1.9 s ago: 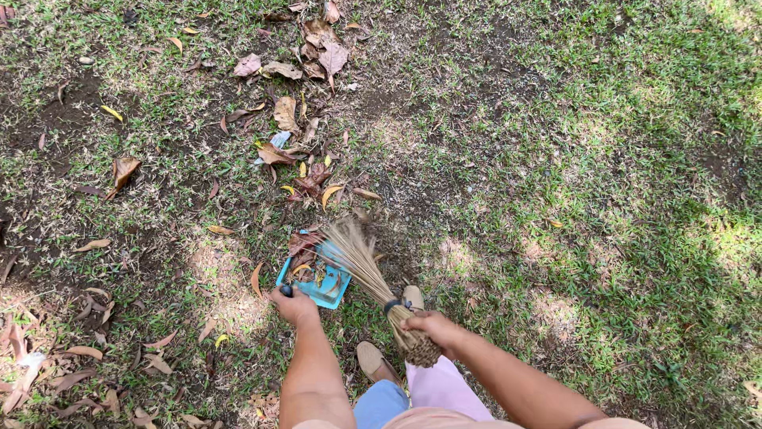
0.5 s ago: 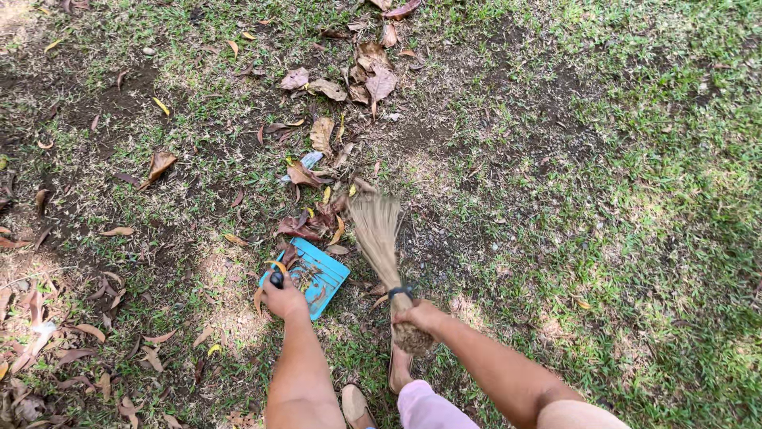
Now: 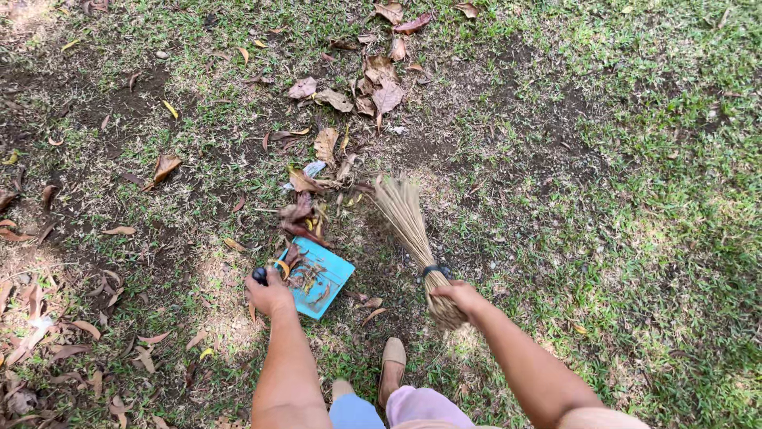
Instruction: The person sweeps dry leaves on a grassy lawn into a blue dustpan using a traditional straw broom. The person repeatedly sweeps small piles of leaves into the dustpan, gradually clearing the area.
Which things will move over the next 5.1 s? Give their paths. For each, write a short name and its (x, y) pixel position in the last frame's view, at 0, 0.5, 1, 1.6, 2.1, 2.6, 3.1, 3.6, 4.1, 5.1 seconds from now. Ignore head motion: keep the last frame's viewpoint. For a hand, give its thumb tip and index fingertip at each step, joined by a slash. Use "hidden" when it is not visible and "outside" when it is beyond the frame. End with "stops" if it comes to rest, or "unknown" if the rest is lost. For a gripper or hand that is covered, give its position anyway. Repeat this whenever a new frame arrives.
straw broom: (418, 247) (396, 237) (385, 228) (390, 208) (440, 158) (451, 146) (426, 150) (428, 144) (436, 112) (430, 104)
blue dustpan: (312, 276) (327, 248) (335, 240) (338, 221) (339, 178) (354, 158) (351, 146) (354, 133) (336, 113) (368, 97)
pile of large dry leaves: (363, 92) (363, 92) (363, 92) (363, 92) (363, 92) (363, 92) (363, 92) (363, 92) (340, 83) (341, 78)
left hand: (270, 267)/(255, 273) (278, 248)/(267, 257) (291, 229)/(283, 234) (293, 203)/(279, 210) (307, 177)/(295, 182) (320, 156)/(306, 163) (319, 141)/(307, 146) (326, 128)/(312, 128) (310, 106)/(297, 105) (334, 89)/(321, 92)
right hand: (433, 294)/(434, 292) (447, 288)/(442, 276) (404, 265)/(403, 265) (409, 242)/(412, 241) (441, 187)/(440, 195) (483, 186)/(478, 188) (470, 186)/(464, 185) (430, 172)/(436, 175) (442, 141)/(439, 151) (445, 132)/(446, 137)

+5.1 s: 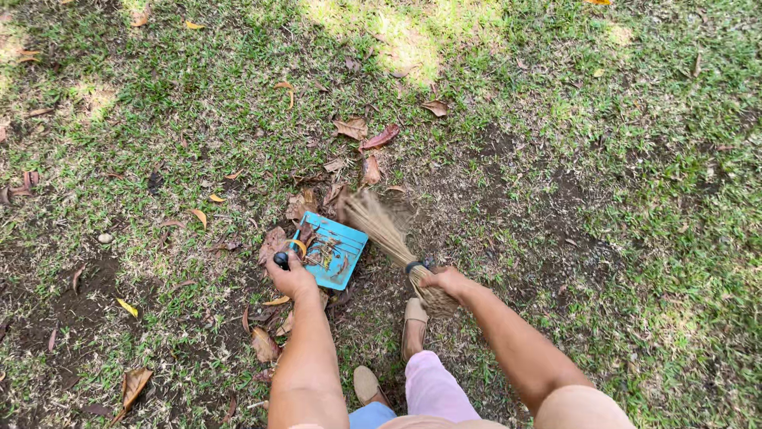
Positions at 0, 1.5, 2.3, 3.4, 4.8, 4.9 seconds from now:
straw broom: (399, 251) (408, 212) (383, 190) (430, 172) (408, 151) (410, 149)
blue dustpan: (330, 250) (341, 225) (335, 212) (360, 172) (346, 156) (350, 158)
pile of large dry leaves: (298, 217) (290, 261) (290, 261) (290, 261) hidden hidden
left hand: (291, 253)/(276, 257) (304, 220)/(292, 226) (304, 209)/(292, 209) (337, 179)/(324, 175) (314, 158)/(304, 164) (314, 158)/(304, 163)
right hand: (423, 284)/(424, 282) (462, 245)/(454, 241) (434, 224)/(428, 220) (447, 208)/(450, 206) (440, 183)/(440, 187) (456, 184)/(455, 184)

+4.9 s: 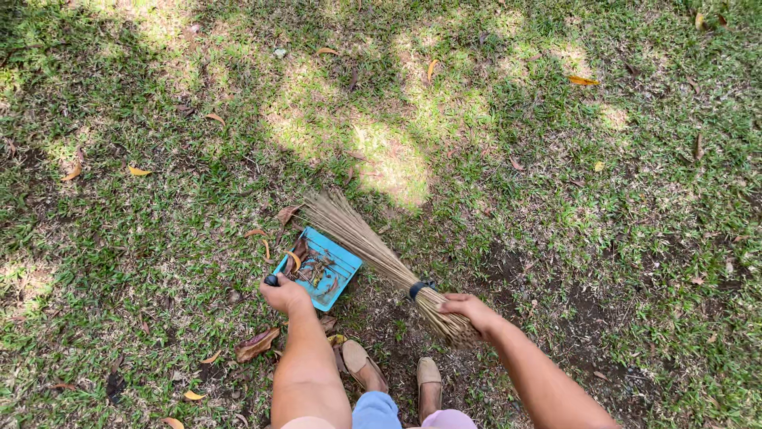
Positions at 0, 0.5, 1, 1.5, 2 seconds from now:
straw broom: (386, 262) (370, 254) (418, 213) (418, 216) (406, 222)
blue dustpan: (320, 268) (320, 265) (313, 249) (320, 256) (343, 247)
left hand: (278, 272)/(267, 278) (277, 267)/(266, 274) (270, 257)/(258, 264) (281, 253)/(267, 260) (301, 252)/(288, 259)
right hand: (439, 305)/(439, 299) (393, 293)/(401, 286) (424, 252)/(423, 257) (465, 250)/(459, 254) (454, 247)/(449, 254)

